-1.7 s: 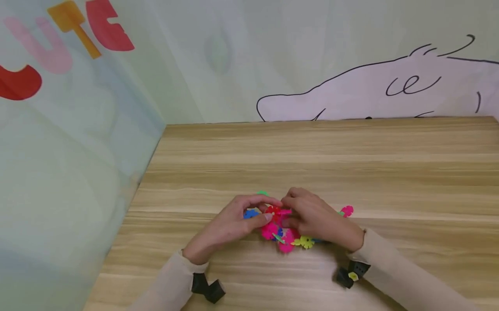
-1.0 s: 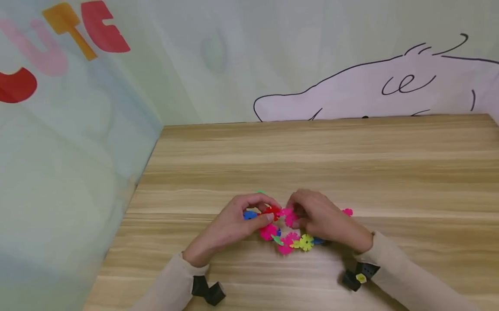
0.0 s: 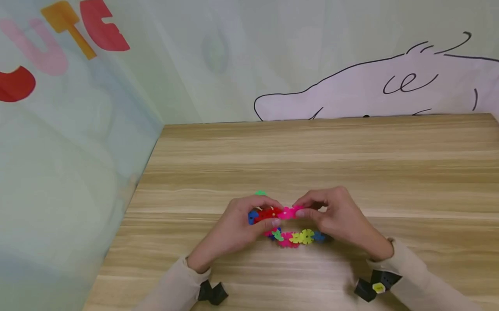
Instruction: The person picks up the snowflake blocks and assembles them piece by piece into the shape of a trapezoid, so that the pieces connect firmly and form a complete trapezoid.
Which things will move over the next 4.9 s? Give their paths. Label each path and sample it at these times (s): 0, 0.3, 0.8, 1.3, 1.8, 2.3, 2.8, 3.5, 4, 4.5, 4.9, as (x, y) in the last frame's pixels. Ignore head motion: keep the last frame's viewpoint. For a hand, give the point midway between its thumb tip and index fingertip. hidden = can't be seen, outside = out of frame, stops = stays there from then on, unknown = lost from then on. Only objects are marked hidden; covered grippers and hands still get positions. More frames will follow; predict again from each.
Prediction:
multicolored snowflake block chain: (288, 239) (287, 239) (286, 244) (279, 257) (282, 260) (280, 263) (271, 269) (256, 270) (262, 270) (266, 270) (267, 263)
pink snowflake block: (296, 211) (292, 212) (287, 208) (288, 217) (290, 217) (289, 218) (281, 221) (259, 223) (263, 222) (264, 227) (262, 228)
pink snowflake block: hidden hidden hidden (297, 236) (306, 212) (301, 214) (291, 216) (272, 216) (275, 216) (275, 221) (274, 223)
light green snowflake block: (260, 194) (260, 194) (260, 194) (260, 194) (260, 194) (260, 194) (260, 194) (264, 199) (287, 210) (282, 217) (279, 219)
left hand: (273, 216) (272, 214) (272, 214) (272, 222) (275, 221) (275, 224) (269, 222) (250, 221) (255, 221) (257, 227) (256, 229)
right hand: (284, 213) (280, 213) (288, 210) (285, 232) (294, 214) (293, 214) (282, 213) (254, 198) (276, 208) (271, 213) (269, 215)

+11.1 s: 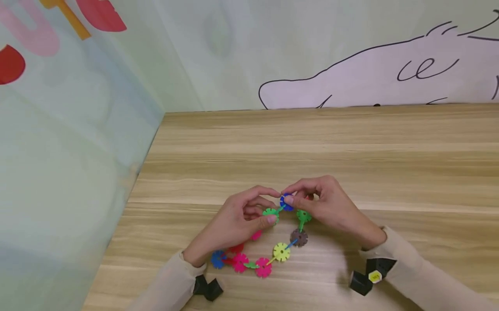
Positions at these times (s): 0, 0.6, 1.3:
green snowflake block: (280, 209) (278, 205) (275, 200)
dark blue snowflake block: (287, 202) (287, 201) (281, 190)
left hand: (269, 206) (272, 197) (271, 193)
right hand: (275, 197) (279, 199) (305, 192)

